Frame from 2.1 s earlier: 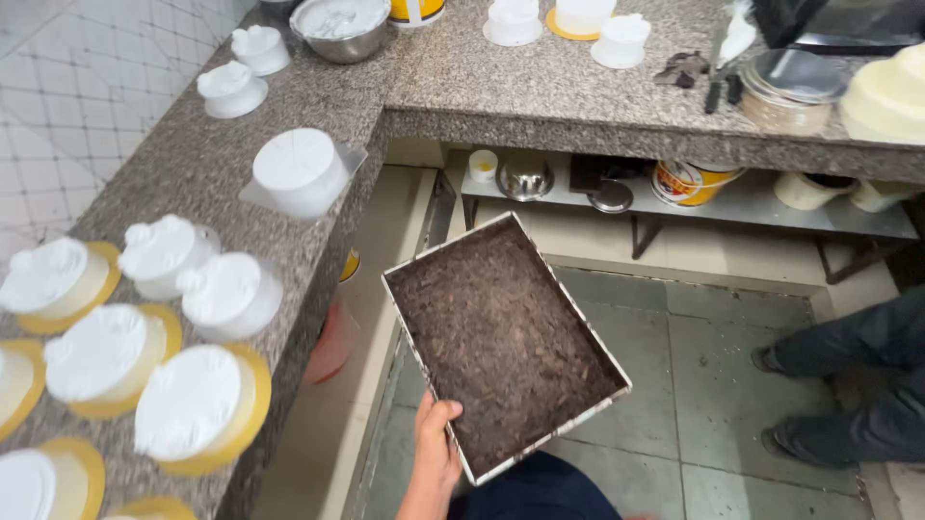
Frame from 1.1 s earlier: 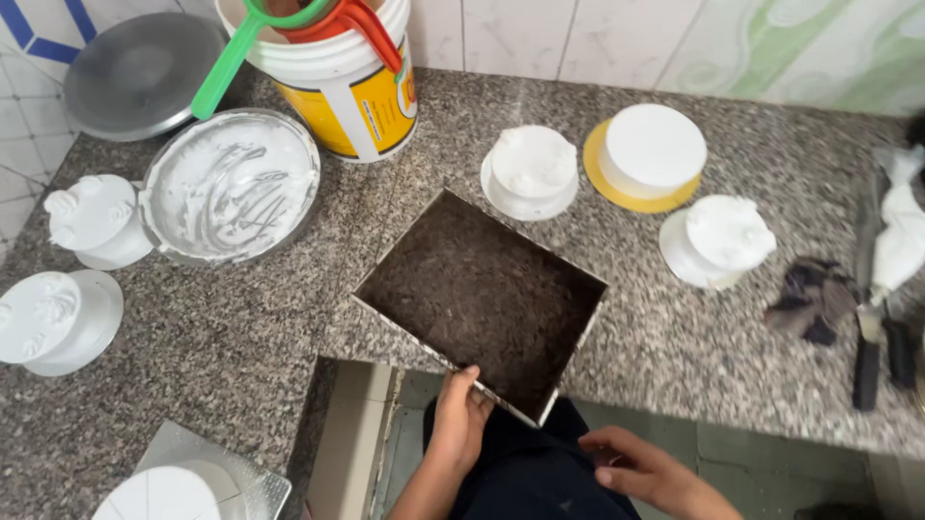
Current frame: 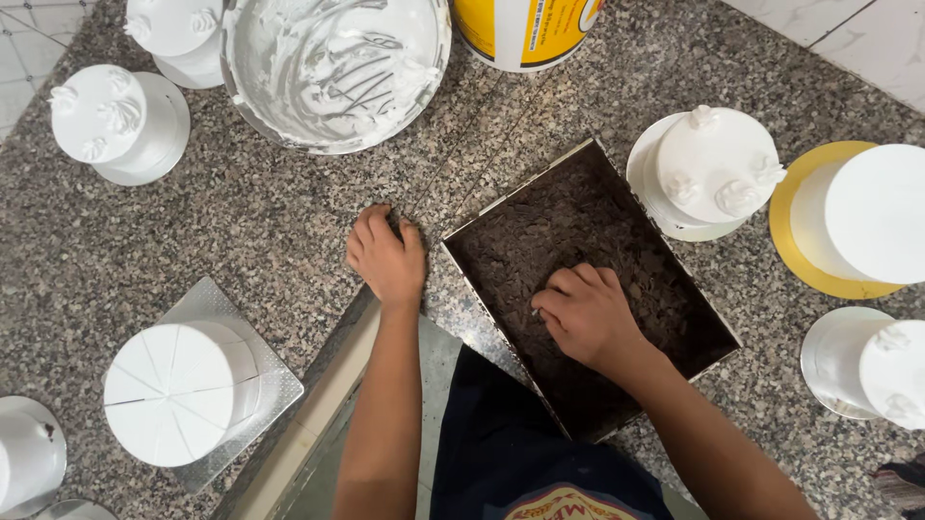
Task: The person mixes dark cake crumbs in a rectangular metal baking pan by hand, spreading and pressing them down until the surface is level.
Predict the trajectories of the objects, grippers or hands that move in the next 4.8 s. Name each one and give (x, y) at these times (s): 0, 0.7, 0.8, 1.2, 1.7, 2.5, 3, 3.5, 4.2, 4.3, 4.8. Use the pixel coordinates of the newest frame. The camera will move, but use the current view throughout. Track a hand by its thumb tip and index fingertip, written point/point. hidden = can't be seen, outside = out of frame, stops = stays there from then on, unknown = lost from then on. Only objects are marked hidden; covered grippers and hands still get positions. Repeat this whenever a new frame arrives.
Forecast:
left hand: (406, 224)/(387, 210) (409, 203)/(391, 191) (408, 200)/(390, 187) (405, 182)/(386, 171) (402, 162)/(383, 151) (395, 129)/(377, 119) (384, 118)/(365, 112) stops
right hand: (545, 316)/(537, 308) (535, 291)/(532, 284) (536, 289)/(534, 282) (522, 266)/(521, 256) (517, 290)/(513, 284) (555, 208)/(526, 164) (492, 139)/(478, 83) (524, 117)/(513, 84) (507, 81)/(494, 65) (508, 92)/(491, 72) (503, 91)/(497, 87)

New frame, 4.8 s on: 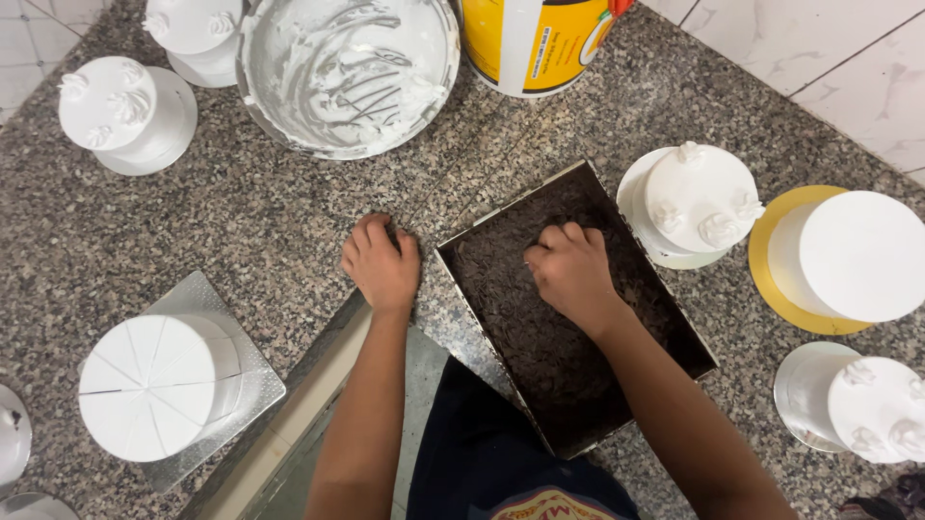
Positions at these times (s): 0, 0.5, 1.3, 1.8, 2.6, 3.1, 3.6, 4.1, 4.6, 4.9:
right hand: (533, 268)/(528, 262) (539, 270)/(539, 268) (535, 311)/(544, 270) (574, 375)/(546, 296) (547, 354)/(505, 305) (588, 379)/(591, 292) (560, 270)/(550, 244) (592, 301)/(573, 287) (602, 320)/(595, 304) (582, 299)/(582, 293)

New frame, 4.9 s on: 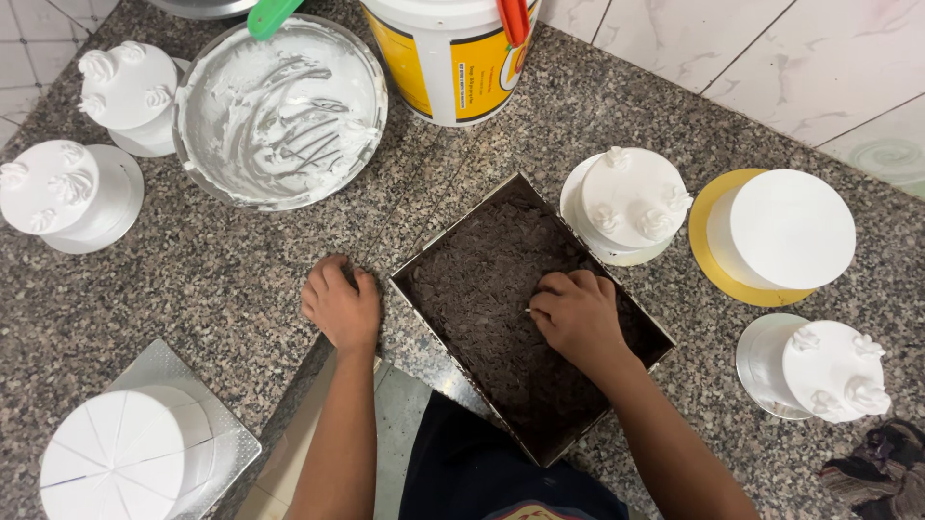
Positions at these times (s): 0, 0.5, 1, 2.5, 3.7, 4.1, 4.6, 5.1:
right hand: (537, 315)/(536, 309) (500, 365)/(495, 349) (514, 387)/(510, 319) (557, 350)/(539, 330) (512, 343)/(498, 342) (481, 316)/(448, 269) (475, 361)/(451, 335) (493, 258)/(484, 261)

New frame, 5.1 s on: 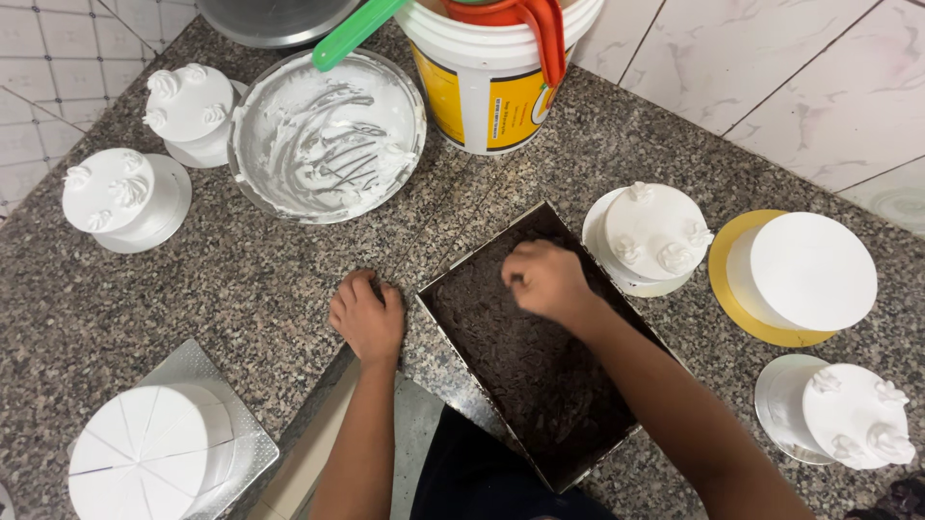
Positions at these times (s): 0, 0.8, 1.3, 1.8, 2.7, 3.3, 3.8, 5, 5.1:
right hand: (520, 280)/(511, 282) (477, 351)/(470, 337) (518, 359)/(506, 308) (533, 321)/(528, 298) (572, 391)/(544, 364) (533, 412)/(472, 350) (508, 400)/(485, 372) (485, 263)/(494, 259) (486, 263)/(492, 258)

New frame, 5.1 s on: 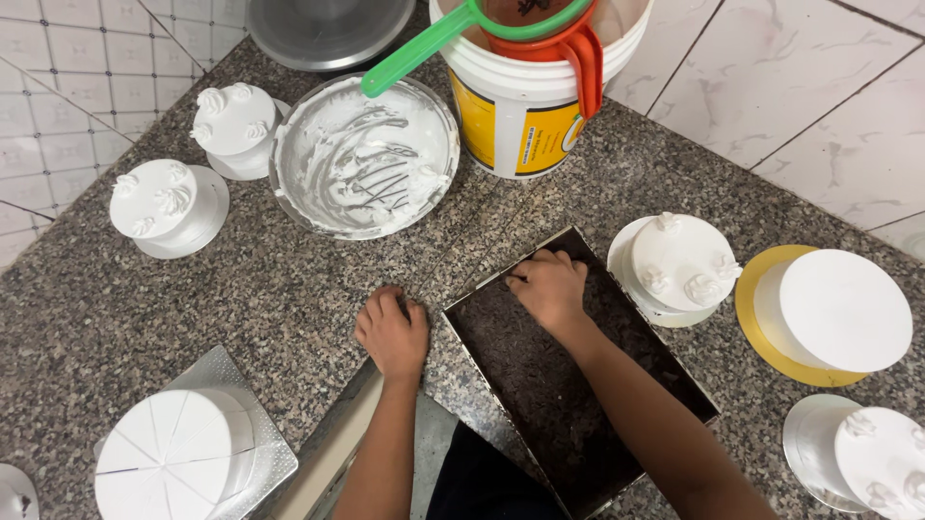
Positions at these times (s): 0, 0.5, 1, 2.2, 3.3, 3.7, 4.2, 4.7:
right hand: (511, 282)/(517, 278) (526, 283)/(527, 279) (478, 388)/(478, 388) (517, 351)/(518, 335) (486, 346)/(466, 323) (530, 294)/(543, 266) (551, 297)/(569, 268) (575, 344)/(602, 313)

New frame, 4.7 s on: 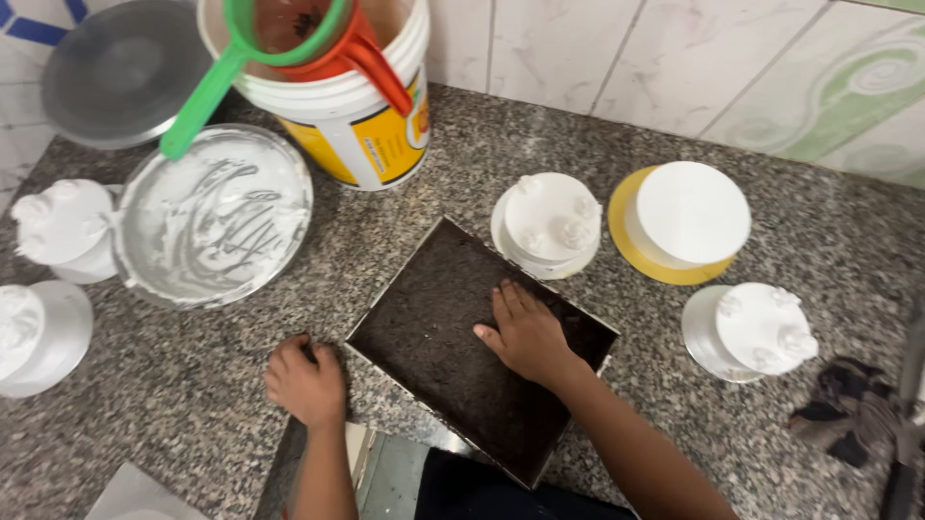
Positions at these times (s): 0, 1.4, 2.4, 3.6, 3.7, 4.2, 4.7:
right hand: (483, 330)/(502, 292) (570, 381)/(558, 372) (528, 444)/(525, 443) (432, 388)/(426, 387) (432, 391)/(427, 387) (437, 345)/(431, 342) (406, 347)/(400, 310)

